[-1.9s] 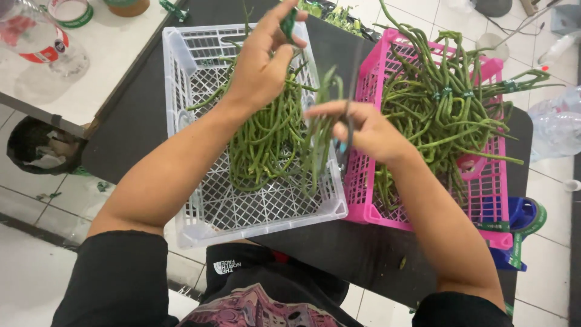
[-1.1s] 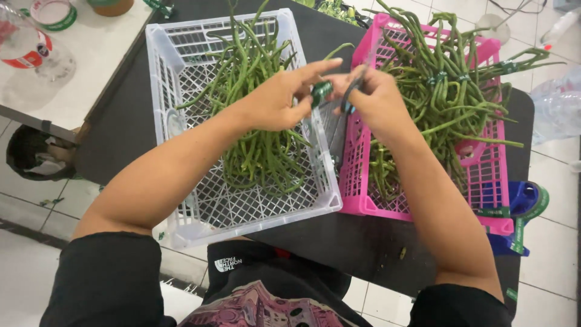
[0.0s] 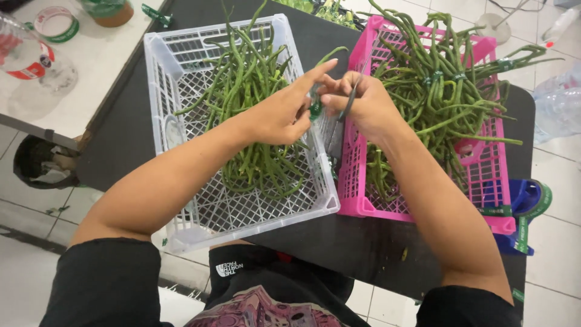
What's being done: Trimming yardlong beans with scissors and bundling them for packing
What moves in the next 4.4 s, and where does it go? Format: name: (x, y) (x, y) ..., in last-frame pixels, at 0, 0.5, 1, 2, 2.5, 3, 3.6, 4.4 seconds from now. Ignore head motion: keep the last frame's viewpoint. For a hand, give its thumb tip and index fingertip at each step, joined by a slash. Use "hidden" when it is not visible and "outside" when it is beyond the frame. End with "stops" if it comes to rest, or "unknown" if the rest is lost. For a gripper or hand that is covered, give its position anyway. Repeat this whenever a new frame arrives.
black-handled scissors: (351, 95) (349, 96) (343, 93) (338, 124) (328, 119) (443, 61) (483, 49) (358, 90)
bunch of yardlong beans: (277, 150) (277, 150) (271, 140) (265, 139) (265, 139) hidden hidden hidden
bunch of yardlong beans: (458, 74) (458, 74) (458, 74) (458, 74) (458, 74) (466, 67) (473, 44) (319, 79)
green printed tape band: (315, 107) (319, 102) (321, 111) (330, 162) (330, 159) (330, 161) (330, 161) hidden
green printed tape band: (458, 77) (458, 77) (458, 77) (458, 77) (458, 77) hidden hidden (322, 87)
left hand: (308, 117)/(333, 62) (311, 105)/(318, 49) (290, 106)/(294, 71) (289, 108)/(261, 60) (288, 106)/(260, 63) (304, 112)/(291, 69) (305, 109)/(300, 80) (317, 116)/(325, 59)
right hand: (323, 103)/(349, 94) (324, 106)/(346, 94) (325, 116)/(339, 107) (339, 163)/(352, 144) (323, 155)/(334, 134) (413, 67)/(438, 71) (458, 53)/(476, 56) (331, 90)/(346, 89)

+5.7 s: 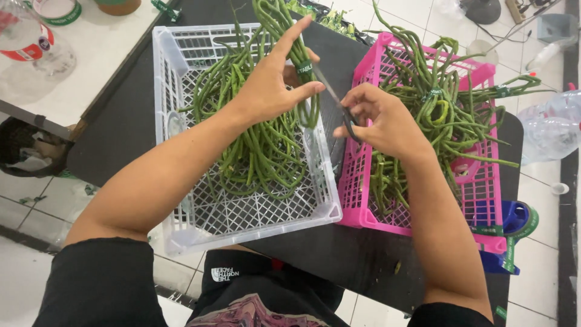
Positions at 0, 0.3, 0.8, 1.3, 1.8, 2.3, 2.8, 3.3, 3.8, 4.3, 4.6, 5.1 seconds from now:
black-handled scissors: (339, 104) (336, 113) (338, 111) (335, 110) (330, 107) (330, 108) (324, 108) (319, 100) (331, 110) (384, 68) (356, 87) (360, 86)
bunch of yardlong beans: (298, 58) (300, 56) (301, 61) (298, 54) (301, 55) (302, 54) (300, 55) (298, 60) (312, 68) (319, 79) (320, 84) (328, 98)
green printed tape band: (304, 68) (306, 67) (309, 71) (306, 65) (309, 66) (309, 63) (302, 61) (301, 65) (314, 70) (320, 72) (322, 75) (338, 96)
left hand: (324, 87)/(309, 17) (320, 84)/(305, 13) (319, 90)/(302, 13) (318, 89)/(293, 3) (321, 94)/(301, 9) (320, 89)/(300, 7) (302, 87)/(307, 7) (301, 90)/(315, 19) (313, 93)/(316, 18) (320, 95)/(322, 36) (308, 97)/(331, 46) (321, 108)/(348, 67)
right hand: (335, 137)/(345, 108) (340, 137)/(340, 116) (340, 137)/(344, 117) (337, 136)/(341, 117) (327, 136)/(334, 113) (325, 135)/(336, 117) (318, 132)/(326, 113) (314, 130)/(327, 110) (324, 133)/(331, 112) (355, 99)/(372, 83) (335, 110)/(348, 98) (339, 108)/(355, 98)

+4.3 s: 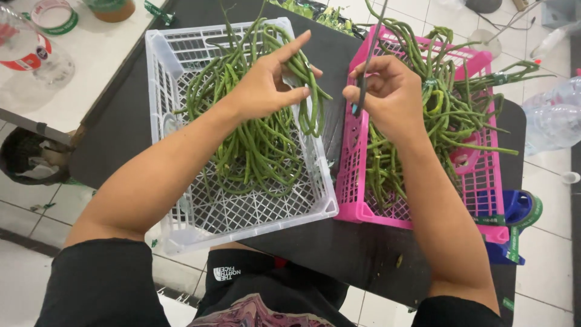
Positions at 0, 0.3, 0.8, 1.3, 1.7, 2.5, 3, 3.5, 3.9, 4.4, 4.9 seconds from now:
black-handled scissors: (369, 59) (343, 80) (348, 79) (350, 78) (359, 78) (327, 95) (330, 96) (325, 104) (428, 56) (425, 64) (405, 78)
bunch of yardlong beans: (304, 73) (306, 78) (314, 91) (313, 90) (293, 72) (265, 121) (273, 130) stops
bunch of yardlong beans: (430, 83) (430, 83) (430, 83) (430, 83) (430, 83) (430, 83) (430, 83) (430, 83) (427, 74) (423, 65) (411, 59)
green printed tape band: (308, 66) (310, 70) (327, 90) (329, 95) (342, 104) (315, 112) (314, 113) (314, 108) (317, 115) stops
left hand: (308, 90)/(308, 30) (297, 92)/(316, 40) (310, 103)/(333, 60) (316, 108)/(332, 68) (286, 84)/(311, 58) (277, 106)/(284, 109) (277, 109)/(284, 110) (294, 110)/(289, 111) (294, 112)/(297, 92) (296, 98)/(290, 77) (304, 99)/(295, 90)
right hand: (343, 91)/(358, 75) (324, 104)/(337, 91) (328, 101)/(343, 91) (321, 101)/(338, 87) (335, 100)/(350, 88) (316, 125)/(327, 105) (315, 121)/(326, 104) (316, 127)/(329, 111) (401, 58)/(419, 70) (399, 72)/(411, 90) (402, 101)/(402, 95)

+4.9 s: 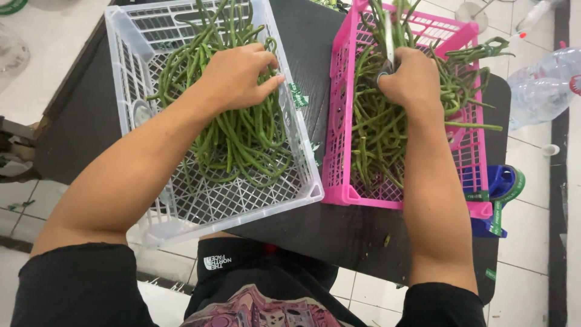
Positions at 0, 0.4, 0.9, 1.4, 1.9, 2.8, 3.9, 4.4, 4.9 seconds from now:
black-handled scissors: (389, 53) (412, 32) (401, 34) (393, 54) (451, 22) (410, 47) (445, 55) (425, 50) (425, 55)
bunch of yardlong beans: (395, 32) (391, 29) (385, 30) (383, 34) (399, 34) (376, 49) (400, 60) (381, 68) (406, 66)
green printed tape band: hidden hidden hidden hidden (403, 38) (381, 57) hidden hidden hidden
left hand: (284, 79)/(274, 70) (286, 79)/(276, 71) (286, 81)/(278, 74) (282, 84)/(281, 76) (290, 85)/(283, 84) (301, 93)/(298, 94) (405, 41)/(402, 41) (394, 39)/(395, 47) (415, 42)/(418, 57)
right hand: (387, 77)/(387, 72) (391, 51)/(401, 46) (382, 65)/(389, 49) (379, 84)/(395, 75) (414, 41)/(427, 31) (379, 67)/(405, 72) (409, 48)/(433, 20) (411, 32)/(427, 31) unknown

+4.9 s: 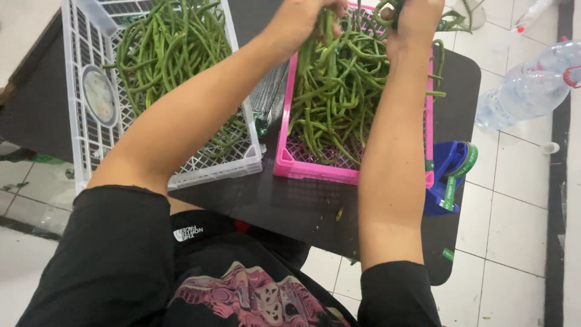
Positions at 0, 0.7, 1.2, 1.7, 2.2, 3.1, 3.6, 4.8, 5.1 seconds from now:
black-handled scissors: (340, 12) (319, 11) (233, 31) outside (243, 41) (235, 76) (232, 93) stops
bunch of yardlong beans: (322, 23) (289, 6) (218, 10) outside outside outside (206, 16) (206, 29) (199, 24)
green printed tape band: hidden hidden (217, 15) (200, 4) outside outside (205, 17) (202, 33) (207, 43)
left hand: (333, 0)/(341, 17) outside (215, 25)/(198, 35) (197, 21)/(216, 3) outside (191, 10)/outside (216, 45)/(215, 18) (198, 53)/(224, 38) (212, 31)/(217, 46)

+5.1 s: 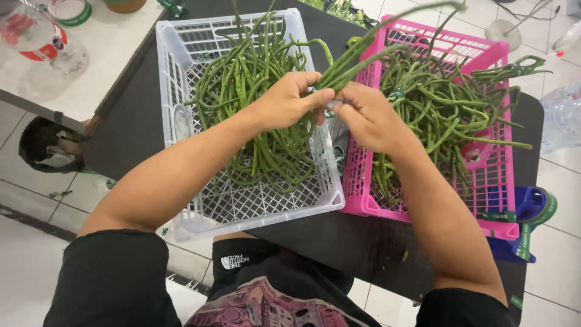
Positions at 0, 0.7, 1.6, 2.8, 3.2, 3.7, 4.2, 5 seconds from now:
bunch of yardlong beans: (322, 86) (305, 74) (289, 80) (265, 59) (264, 59) (270, 62) (257, 68) (260, 75)
bunch of yardlong beans: (397, 93) (397, 93) (397, 93) (397, 93) (397, 93) (397, 93) (406, 91) (380, 59)
green printed tape band: (329, 104) (331, 89) (323, 89) hidden hidden (329, 119) stops
left hand: (334, 93)/(331, 103) (306, 65)/(312, 77) (298, 73)/(289, 91) (283, 45)/(279, 64) (284, 45)/(280, 67) (284, 55)/(280, 66) (263, 76)/(226, 34) (292, 100)/(289, 56)
right hand: (325, 107)/(326, 114) (350, 96)/(350, 105) (353, 88)/(350, 97) (357, 96)/(344, 82) (328, 124)/(320, 105) (342, 117)/(339, 86) (394, 94)/(416, 78) (390, 54)/(416, 39)

